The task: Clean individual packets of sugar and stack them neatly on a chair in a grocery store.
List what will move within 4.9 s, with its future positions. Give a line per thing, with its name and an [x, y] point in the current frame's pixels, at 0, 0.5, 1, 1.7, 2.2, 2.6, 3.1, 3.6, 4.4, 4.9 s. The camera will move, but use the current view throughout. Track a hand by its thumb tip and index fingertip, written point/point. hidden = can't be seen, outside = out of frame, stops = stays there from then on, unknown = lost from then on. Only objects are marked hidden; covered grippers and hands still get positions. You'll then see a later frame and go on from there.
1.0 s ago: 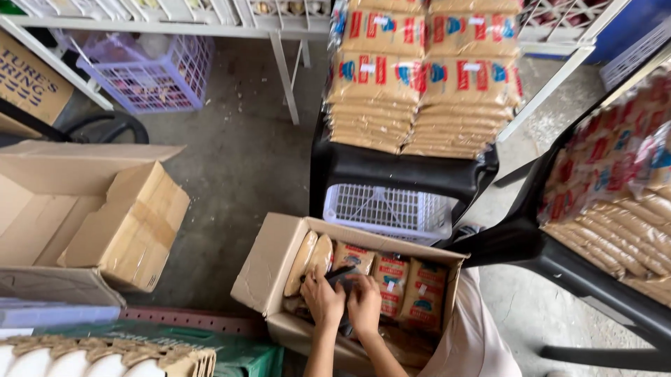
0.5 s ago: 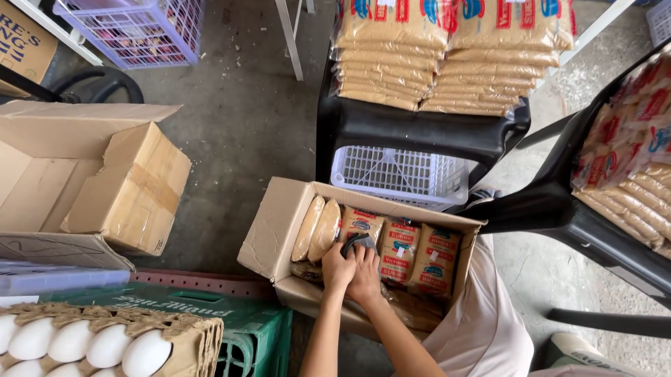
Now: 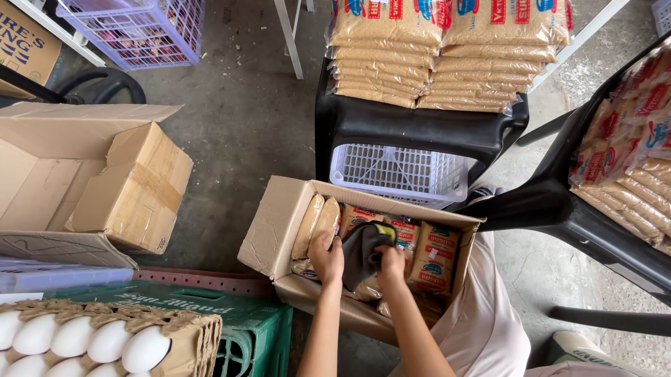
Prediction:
gray and yellow cleaning cloth: [364, 251] [383, 242] [400, 241] [431, 233] [451, 230] [451, 231] [465, 214] [361, 234] [392, 281] [400, 262]
brown sugar packet with red label: [403, 243] [403, 243] [403, 243] [403, 243] [405, 231] [401, 235] [395, 247] [359, 235] [383, 249] [390, 250]
left hand: [337, 237]/[329, 232] [363, 258]/[345, 231] [355, 236]/[366, 231] [374, 222]/[397, 223] [413, 241]/[389, 227] [402, 242]/[379, 225] [395, 244]/[382, 218] [322, 226]/[353, 214] [352, 236]/[360, 217] [379, 237]/[367, 213]
right hand: [378, 248]/[381, 240] [406, 238]/[398, 233] [453, 225]/[439, 221] [441, 228]/[441, 225] [455, 228]/[463, 218] [455, 223]/[459, 225] [476, 221]/[484, 198] [361, 286]/[340, 238] [428, 262]/[386, 253] [389, 282]/[395, 265]

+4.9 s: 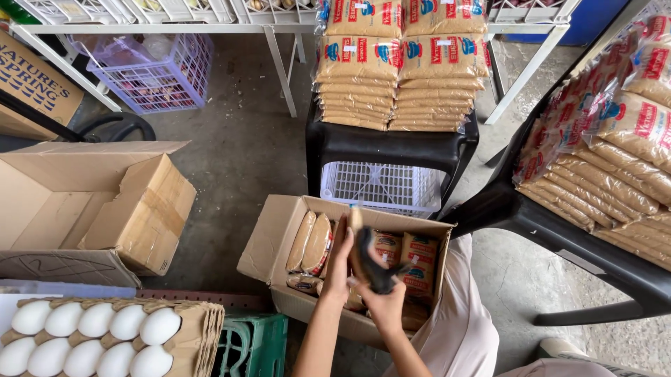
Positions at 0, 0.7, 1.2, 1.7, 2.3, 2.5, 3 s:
gray and yellow cleaning cloth: [373, 264] [332, 224] [327, 267] [348, 269] [341, 270] stops
brown sugar packet with red label: [356, 243] [327, 250] [314, 233] [323, 234] [359, 240] [365, 236] [383, 205]
left hand: [348, 234]/[340, 218] [313, 239]/[329, 225] [289, 222]/[316, 205] [301, 222]/[319, 212] [316, 226]/[331, 219] [324, 222]/[338, 220] [342, 201]/[350, 200]
right hand: [357, 272]/[364, 259] [327, 244]/[310, 207] [337, 294]/[310, 267] [336, 273]/[350, 239] [385, 251]/[375, 242] [394, 242]/[383, 236] [419, 213]/[413, 200]

